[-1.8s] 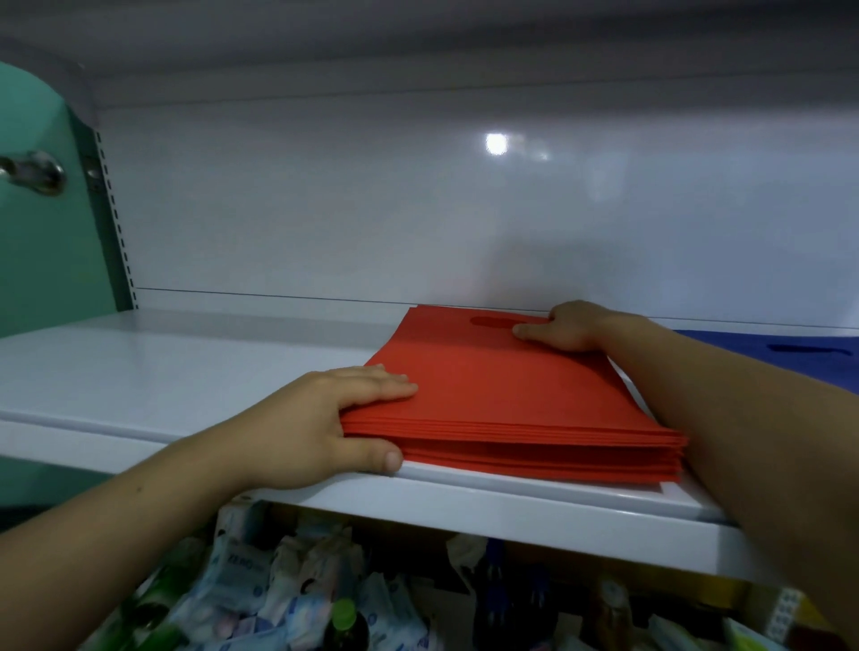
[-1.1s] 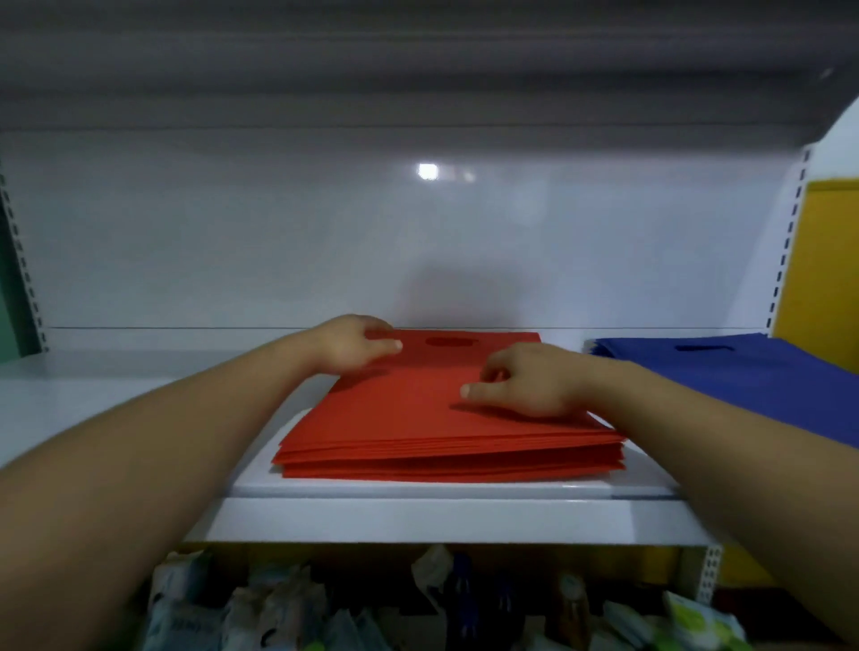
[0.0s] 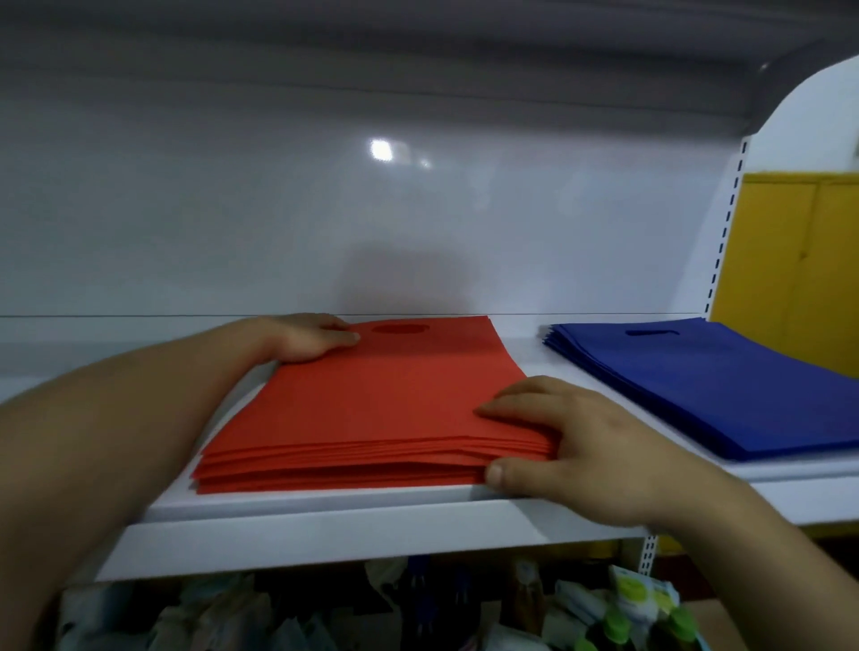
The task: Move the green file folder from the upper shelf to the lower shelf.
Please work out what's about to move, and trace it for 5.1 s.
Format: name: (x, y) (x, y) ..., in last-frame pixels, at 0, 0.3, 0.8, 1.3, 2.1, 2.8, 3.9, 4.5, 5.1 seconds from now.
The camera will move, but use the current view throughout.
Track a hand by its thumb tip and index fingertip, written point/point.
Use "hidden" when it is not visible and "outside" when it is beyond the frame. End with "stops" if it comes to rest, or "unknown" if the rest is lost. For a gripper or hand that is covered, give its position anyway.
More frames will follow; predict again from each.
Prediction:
stack of red bags: (389, 393) (390, 400) (389, 399) (391, 401) (389, 398) (409, 378) (425, 377) (428, 384) (423, 393)
left hand: (359, 333)/(353, 330) (362, 317)/(355, 317) (352, 321)/(345, 327) (356, 320)/(354, 313) (355, 315)/(347, 309) (332, 356)/(327, 340) (331, 474)/(350, 395) (334, 469)/(342, 385) (346, 488)/(349, 403)
right hand: (475, 485)/(465, 398) (498, 484)/(469, 407) (510, 454)/(464, 419) (517, 475)/(453, 412) (512, 457)/(453, 398) (464, 319)/(469, 330) (459, 344)/(478, 330) (443, 317)/(468, 292) (415, 333)/(445, 337)

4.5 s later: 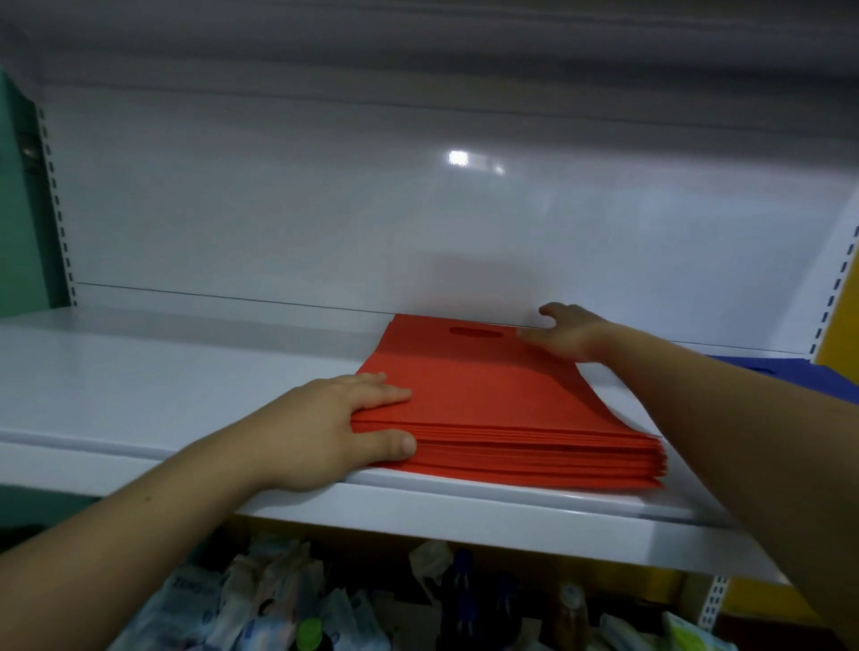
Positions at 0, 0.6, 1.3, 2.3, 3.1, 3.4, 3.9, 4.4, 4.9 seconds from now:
stack of red bags: (490, 392) (492, 399) (499, 396) (490, 393) (468, 391) (460, 393) (598, 399) stops
stack of blue bags: (805, 378) (805, 378) (805, 378) (805, 378) (805, 378) (805, 378) (805, 378) (805, 378) outside
left hand: (422, 455)/(422, 382) (428, 473)/(430, 399) (432, 457)/(435, 403) (422, 343)/(419, 355) (427, 357)/(409, 342) (427, 349)/(416, 349) (509, 360)/(502, 335) (701, 373)/(658, 332) (773, 432)/(710, 398)
right hand: (515, 330)/(541, 307) (485, 342)/(512, 348) (483, 346)/(505, 330) (499, 375)/(515, 362) (541, 478)/(525, 404) (543, 465)/(531, 407) (708, 402)/(677, 379) outside/(826, 398) outside/(840, 401)

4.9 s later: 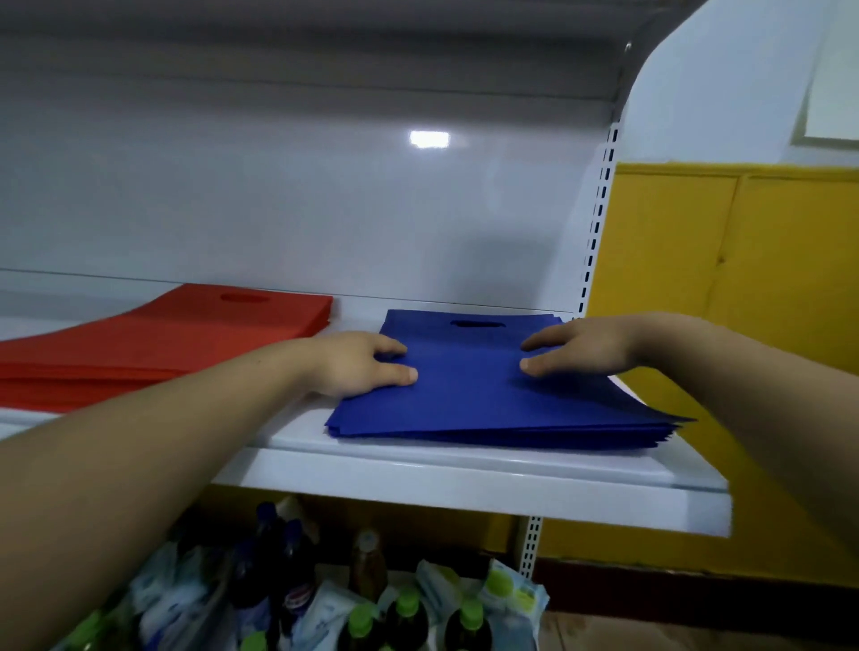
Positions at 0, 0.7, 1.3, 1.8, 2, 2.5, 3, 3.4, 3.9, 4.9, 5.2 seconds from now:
stack of blue bags: (483, 378) (485, 378) (496, 380) (505, 381) (499, 381) (471, 378) (462, 381) (461, 380) (464, 380) stops
left hand: (416, 373)/(405, 348) (416, 357)/(416, 350) (440, 448)/(456, 375) (443, 455)/(453, 386) (434, 450)/(445, 387) (393, 449)/(405, 394) (396, 452)/(372, 392) (393, 447)/(398, 384) (399, 428)/(394, 375) (402, 447)/(394, 389) (398, 433)/(392, 373)
right hand: (515, 361)/(519, 348) (511, 358)/(509, 343) (512, 338)/(515, 341) (499, 327)/(516, 315) (493, 334)/(513, 317) (465, 326)/(490, 325) (461, 332)/(481, 320) (460, 324)/(487, 323) (450, 325)/(462, 304) (458, 326)/(484, 320) (462, 325)/(489, 311)

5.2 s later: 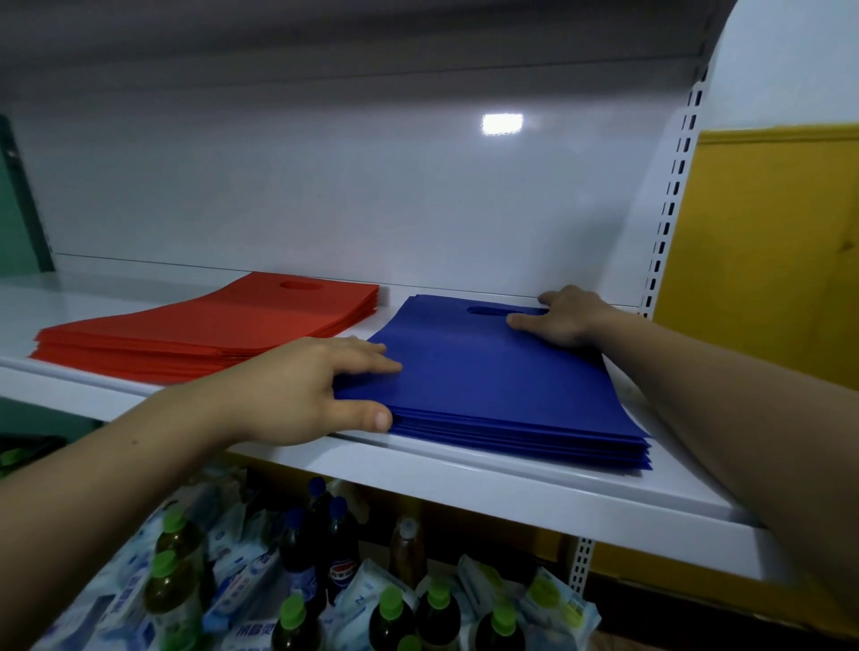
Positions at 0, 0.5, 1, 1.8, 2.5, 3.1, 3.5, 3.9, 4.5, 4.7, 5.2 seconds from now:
stack of blue bags: (494, 375) (489, 374) (473, 367) (466, 368) (468, 368) (471, 366) (487, 368) (490, 373) (495, 372) stops
left hand: (389, 419)/(413, 360) (415, 368)/(413, 349) (457, 323)/(442, 295) (450, 318)/(438, 308) (427, 316)/(438, 289) (444, 314)/(431, 295) (418, 314)/(392, 306) (425, 333)/(407, 318) (412, 399)/(424, 334) (405, 428)/(426, 358) (415, 418)/(423, 358)
right hand: (504, 317)/(539, 302) (503, 312)/(533, 297) (480, 369)/(514, 370) (509, 452)/(505, 385) (515, 444)/(503, 385) (522, 422)/(502, 386) (561, 304)/(585, 305) (571, 294)/(586, 314) (529, 312)/(567, 292) (510, 328)/(537, 315) (502, 330)/(525, 315)

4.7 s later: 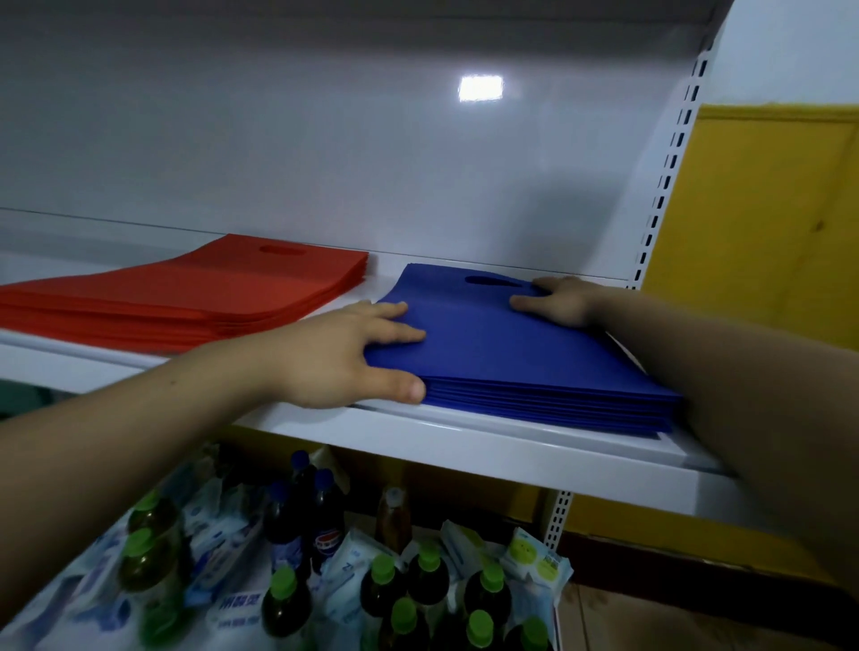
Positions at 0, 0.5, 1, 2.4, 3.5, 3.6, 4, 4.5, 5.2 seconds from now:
left hand: (425, 397)/(432, 327) (435, 386)/(429, 327) (434, 370)/(437, 330) (470, 407)/(445, 331) (452, 405)/(444, 324) (447, 407)/(442, 328) (447, 391)/(445, 329) (441, 386)/(438, 328) (363, 312)/(351, 264)
right hand: (507, 299)/(530, 286) (501, 301)/(520, 286) (483, 324)/(489, 312) (510, 307)/(534, 300) (502, 287)/(532, 300) (502, 289)/(537, 305) (502, 291)/(528, 296) (481, 313)/(501, 297) (482, 329)/(495, 313)

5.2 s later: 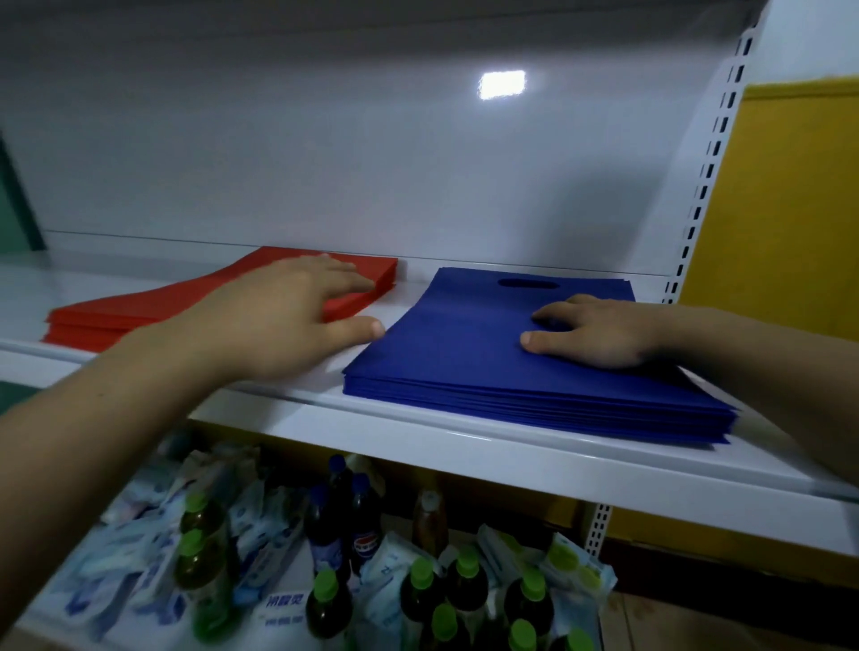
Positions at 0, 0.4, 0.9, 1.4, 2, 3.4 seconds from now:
stack of blue bags: (526, 346) (517, 351) (499, 344) (506, 327) (506, 327) (516, 329)
left hand: (397, 324)/(383, 274) (309, 341)/(313, 315) (308, 347)/(321, 309) (202, 331)/(293, 315) (185, 306)/(252, 263) (418, 379)/(406, 337)
right hand: (516, 335)/(528, 317) (508, 328)/(525, 325) (337, 378)/(372, 349) (366, 386)/(387, 340) (333, 320)/(408, 295) (582, 349)/(615, 338)

